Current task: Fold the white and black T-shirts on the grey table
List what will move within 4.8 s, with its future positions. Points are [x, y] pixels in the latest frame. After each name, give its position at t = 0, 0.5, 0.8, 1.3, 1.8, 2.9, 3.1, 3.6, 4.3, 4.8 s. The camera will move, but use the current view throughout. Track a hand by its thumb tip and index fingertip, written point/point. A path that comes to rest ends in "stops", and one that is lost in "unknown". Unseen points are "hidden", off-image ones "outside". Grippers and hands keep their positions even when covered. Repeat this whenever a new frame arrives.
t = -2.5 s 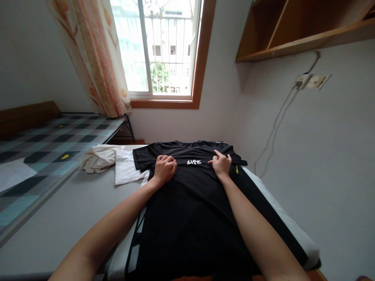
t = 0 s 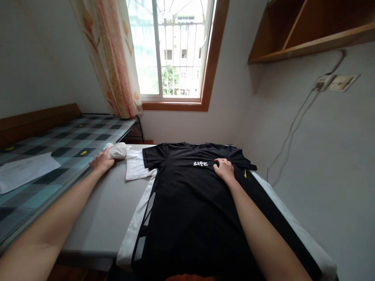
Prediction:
cream-white T-shirt: [115, 152] [135, 121] [154, 136] [189, 164] [199, 164] [196, 165] [197, 167] [197, 168] [203, 165] [201, 168]
left hand: [117, 158]/[111, 150] [132, 117]/[132, 116] unknown
right hand: [215, 164]/[215, 161] [215, 164]/[214, 161] [216, 164]/[214, 161] [200, 166]/[199, 160] [233, 156]/[233, 149] [240, 154]/[236, 152] [237, 155]/[235, 151] [208, 162]/[208, 161] [244, 155]/[242, 157] [214, 160]/[217, 155]

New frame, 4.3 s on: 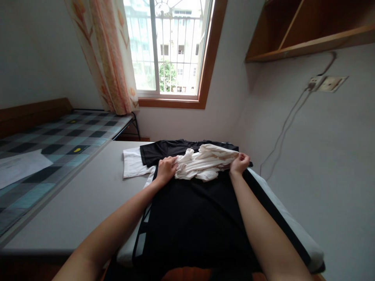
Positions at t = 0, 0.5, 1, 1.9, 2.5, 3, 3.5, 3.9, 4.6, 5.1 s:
cream-white T-shirt: [203, 162] [200, 164] [206, 164] [202, 165] [208, 163] [207, 163] [206, 166] [203, 167] [203, 166] [194, 163]
left hand: [176, 163]/[178, 159] [172, 165]/[179, 162] [177, 165]/[178, 156] [180, 163]/[182, 158] [185, 168]/[186, 164] [185, 167]/[185, 167] [188, 173]/[187, 172] [181, 166]/[186, 161] [190, 174]/[185, 165] [161, 150]/[161, 155]
right hand: [241, 152]/[239, 153] [212, 156]/[215, 152] [242, 155]/[241, 155] [225, 153]/[224, 153] [243, 153]/[238, 152] [239, 152]/[238, 150] [214, 155]/[213, 153] [214, 157]/[211, 156] [213, 159]/[212, 158] [222, 155]/[221, 152]

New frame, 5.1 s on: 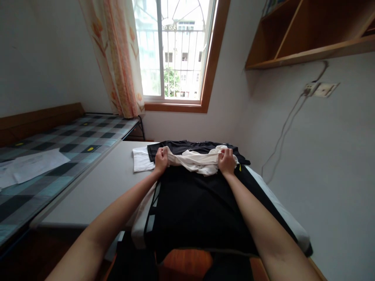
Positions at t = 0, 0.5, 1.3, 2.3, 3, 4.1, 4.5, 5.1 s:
cream-white T-shirt: [196, 161] [188, 173] [196, 174] [199, 180] [193, 178] [196, 175] [197, 179] [197, 179]
left hand: [167, 148]/[166, 153] [150, 164]/[141, 170] [167, 172]/[165, 171] [158, 164]/[155, 166] [168, 176]/[177, 172] [172, 159]/[169, 160] [175, 167]/[167, 169] [173, 165]/[168, 167]
right hand: [222, 153]/[220, 152] [215, 183]/[212, 182] [227, 170]/[227, 168] [244, 173]/[246, 175] [208, 178]/[199, 174] [220, 160]/[219, 162] [221, 161]/[221, 163] [222, 165]/[228, 169]

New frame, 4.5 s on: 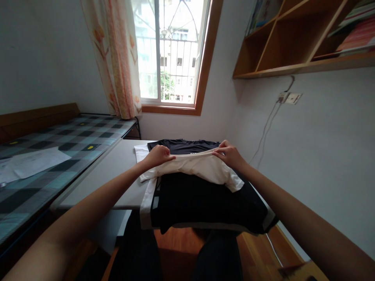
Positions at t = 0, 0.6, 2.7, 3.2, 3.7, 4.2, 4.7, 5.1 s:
cream-white T-shirt: [193, 166] [193, 166] [194, 150] [201, 147] [195, 166] [192, 183] stops
left hand: [175, 157]/[168, 159] [174, 155]/[170, 158] [165, 135]/[167, 140] unknown
right hand: [212, 152]/[212, 154] [213, 153]/[217, 158] [224, 141]/[223, 139] [238, 127]/[235, 130] [236, 128]/[234, 130] [220, 152]/[218, 155] [217, 150]/[218, 152] [208, 154]/[206, 152]

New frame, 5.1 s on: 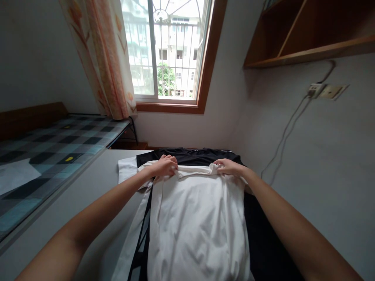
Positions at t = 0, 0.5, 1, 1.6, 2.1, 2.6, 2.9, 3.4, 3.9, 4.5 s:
cream-white T-shirt: [198, 220] [197, 209] [196, 198] stops
left hand: [173, 173]/[177, 172] [177, 152]/[173, 156] [175, 144]/[173, 145] [176, 143]/[173, 145] [176, 146]/[173, 148] [173, 147]/[166, 149] [164, 152]/[158, 155] [149, 162]/[153, 162] [144, 162]/[149, 159] [142, 158]/[141, 158]
right hand: [216, 172]/[214, 167] [218, 152]/[216, 154] [214, 147]/[212, 147] [212, 146]/[212, 147] [206, 146]/[205, 145] [187, 159]/[188, 154] [187, 159]/[188, 154] [182, 148]/[179, 148] [175, 145]/[174, 146] [171, 147]/[172, 145]

